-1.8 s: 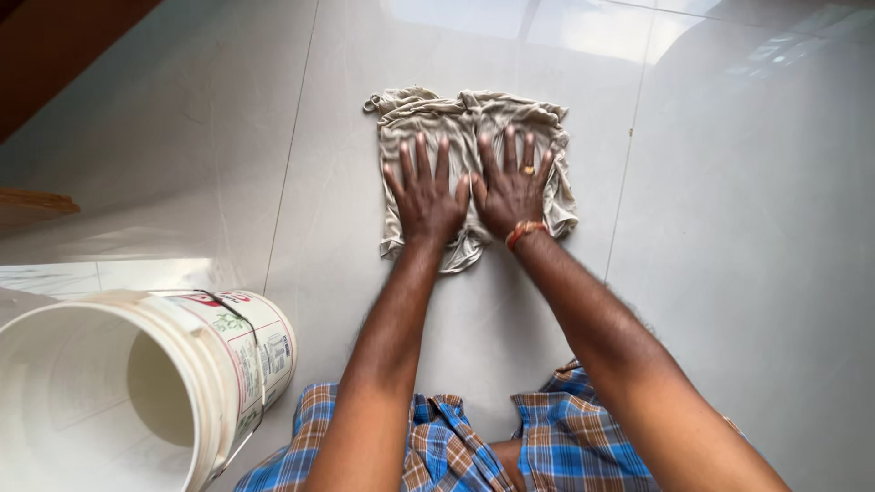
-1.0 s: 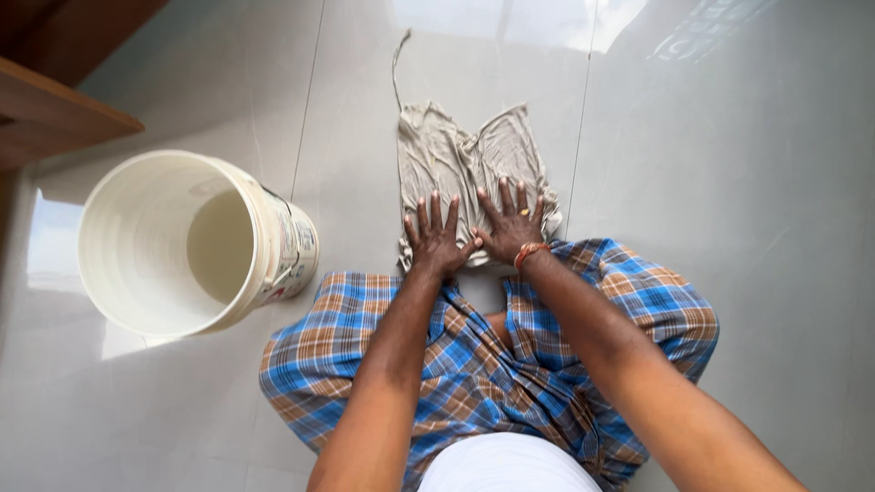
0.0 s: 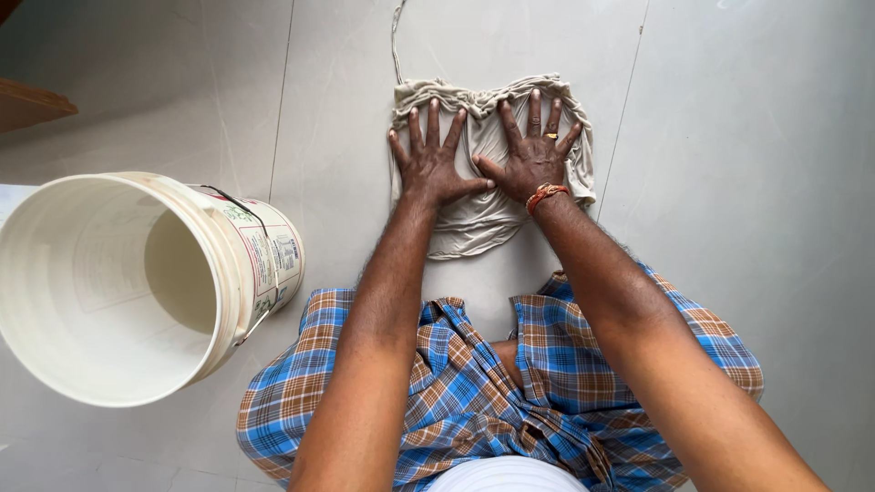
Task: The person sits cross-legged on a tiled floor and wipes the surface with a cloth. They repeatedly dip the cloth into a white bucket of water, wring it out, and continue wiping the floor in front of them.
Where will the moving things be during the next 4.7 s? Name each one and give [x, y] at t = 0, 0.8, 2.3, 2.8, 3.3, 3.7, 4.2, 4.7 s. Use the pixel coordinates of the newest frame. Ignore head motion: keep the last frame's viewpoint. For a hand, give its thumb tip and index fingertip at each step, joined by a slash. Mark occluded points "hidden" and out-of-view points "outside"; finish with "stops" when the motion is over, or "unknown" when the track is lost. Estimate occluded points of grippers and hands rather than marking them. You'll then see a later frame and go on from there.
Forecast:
beige cloth: [487, 161] [484, 191] [477, 124] [484, 123] [482, 151] [482, 161] [483, 154] [479, 143]
left hand: [490, 192]/[461, 112] [491, 275]/[461, 203] [480, 158]/[452, 77] [481, 162]/[458, 98] [486, 231]/[462, 176] [487, 239]/[462, 182] [484, 234]/[465, 166] [486, 178]/[457, 114]
right hand: [474, 162]/[504, 102] [481, 255]/[498, 198] [460, 136]/[485, 75] [478, 135]/[497, 89] [480, 209]/[494, 163] [477, 220]/[493, 169] [471, 215]/[485, 155] [464, 162]/[482, 103]

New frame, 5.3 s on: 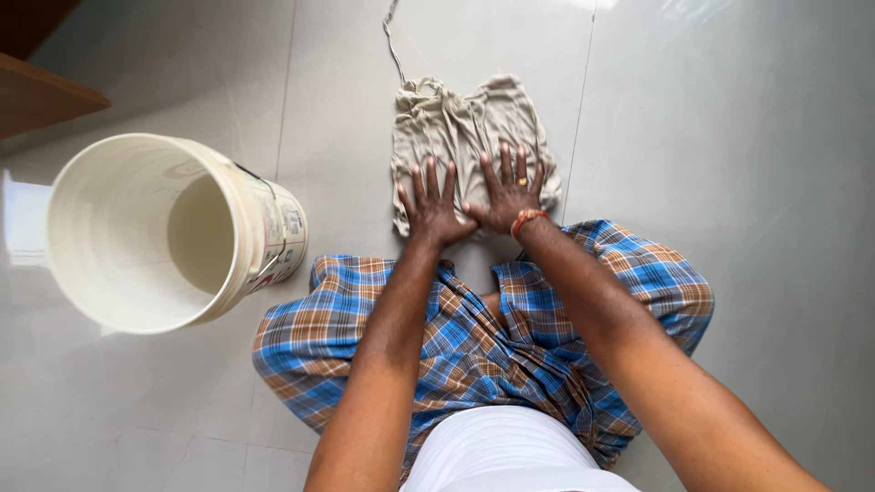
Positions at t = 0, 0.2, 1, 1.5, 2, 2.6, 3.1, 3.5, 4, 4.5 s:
beige cloth: [472, 157] [474, 164] [478, 168] [477, 172] [482, 171] [484, 131] [494, 108] [496, 130] [490, 194] [492, 147]
left hand: [477, 226]/[449, 164] [480, 246]/[452, 182] [485, 247]/[453, 180] [469, 208]/[448, 170] [484, 195]/[449, 147] [482, 146]/[452, 91] [494, 120]/[470, 68] [494, 170]/[479, 117] [495, 243]/[475, 193] [504, 198]/[483, 137]
right hand: [463, 207]/[484, 156] [471, 230]/[491, 172] [469, 238]/[484, 161] [485, 210]/[513, 161] [499, 151]/[554, 122] [492, 94]/[548, 60] [500, 81]/[525, 43] [493, 148]/[512, 107] [485, 223]/[504, 177] [487, 175]/[507, 130]

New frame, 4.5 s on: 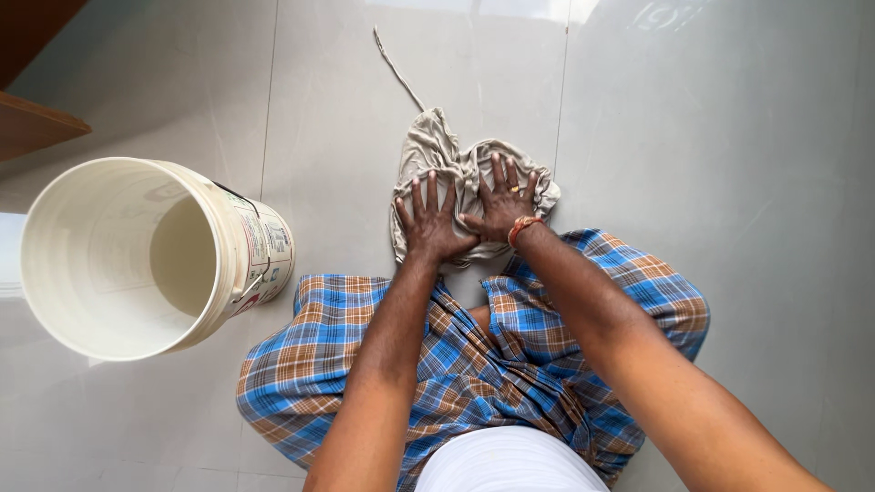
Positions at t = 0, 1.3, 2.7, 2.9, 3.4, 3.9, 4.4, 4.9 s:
beige cloth: [465, 189] [457, 156] [477, 136] [478, 139] [488, 131] [499, 124] [500, 102] [479, 121]
left hand: [481, 240]/[454, 179] [483, 217]/[444, 161] [409, 117]/[406, 119] [414, 115]/[403, 110] [417, 98]/[407, 98] [417, 79]/[424, 87] [423, 82]/[422, 90] [375, 92]/[376, 102]
right hand: [462, 217]/[479, 170] [458, 196]/[473, 157] [530, 91]/[532, 93] [537, 77]/[535, 78] [528, 91]/[531, 85] [545, 58]/[552, 63] [551, 68]/[560, 73] [567, 72]/[574, 78]

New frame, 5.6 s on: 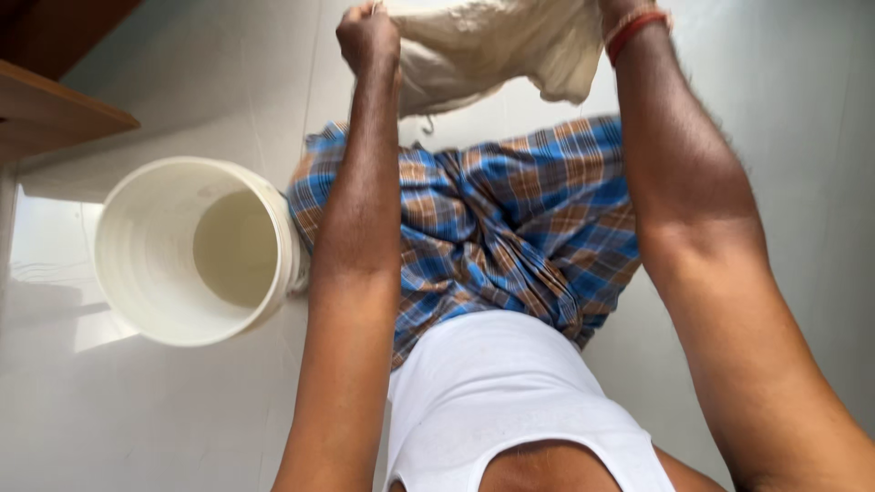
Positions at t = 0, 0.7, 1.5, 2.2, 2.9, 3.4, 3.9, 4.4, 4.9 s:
beige cloth: [495, 48] [464, 73] [453, 77] [453, 75] [445, 70] [446, 39] [438, 34] [430, 124] [433, 125]
left hand: [378, 5]/[376, 7] [389, 114]/[361, 93] [444, 104]/[404, 62] [438, 102]/[403, 57] [435, 96]/[397, 54] [439, 37]/outside [436, 63]/[435, 14] [432, 160]/[419, 115] [430, 156]/[415, 114]
right hand: [566, 16]/outside [531, 95]/[554, 70] [459, 88]/[493, 44] [436, 181]/[445, 179] [463, 76]/[493, 33] [461, 35]/[499, 2] [447, 52]/[448, 6] [440, 157]/[449, 110] [442, 155]/[449, 114]

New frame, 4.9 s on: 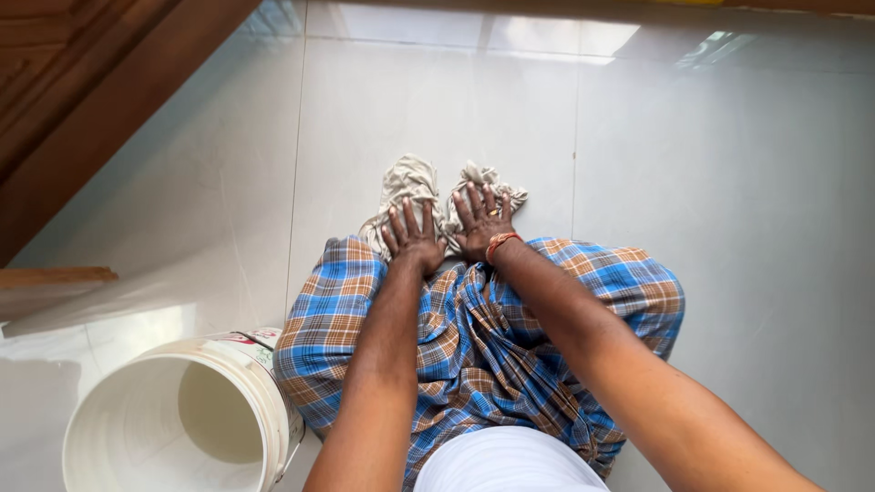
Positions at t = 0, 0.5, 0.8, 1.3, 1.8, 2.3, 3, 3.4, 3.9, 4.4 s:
beige cloth: [442, 208] [431, 171] [435, 167] [447, 197] [446, 159] [439, 124] [428, 73] [434, 171] [436, 227] [442, 227]
left hand: [443, 237]/[423, 200] [427, 182]/[403, 147] [431, 178]/[407, 141] [457, 229]/[430, 192] [448, 175]/[424, 138] [438, 132]/[414, 94] [434, 107]/[415, 51] [443, 207]/[429, 165] [447, 260]/[429, 219] [452, 258]/[433, 219]
right hand: [454, 235]/[455, 196] [437, 178]/[447, 137] [439, 178]/[450, 137] [460, 223]/[473, 180] [452, 168]/[469, 128] [442, 126]/[460, 87] [443, 89]/[439, 46] [448, 198]/[447, 161] [448, 253]/[449, 214] [451, 252]/[452, 213]

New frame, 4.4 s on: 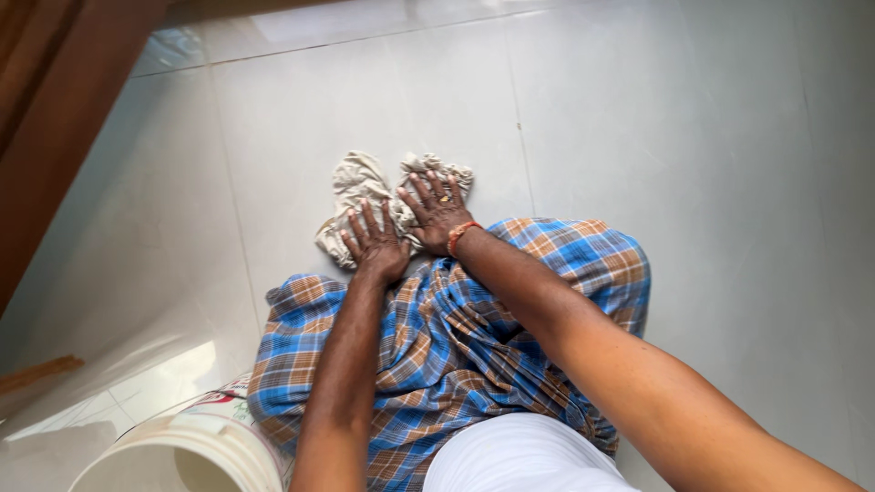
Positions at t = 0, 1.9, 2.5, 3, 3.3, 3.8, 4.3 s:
beige cloth: [394, 208] [490, 93] [457, 181] [456, 194] [445, 177] [436, 175] [443, 213]
left hand: [413, 238]/[383, 202] [493, 108]/[468, 79] [474, 219]/[435, 184] [474, 236]/[433, 199] [467, 213]/[423, 178] [456, 211]/[419, 175] [473, 258]/[435, 217]
right hand: [408, 232]/[400, 190] [483, 58]/[496, 26] [463, 195]/[460, 147] [461, 210]/[460, 161] [448, 192]/[449, 145] [443, 189]/[436, 148] [455, 242]/[447, 198]

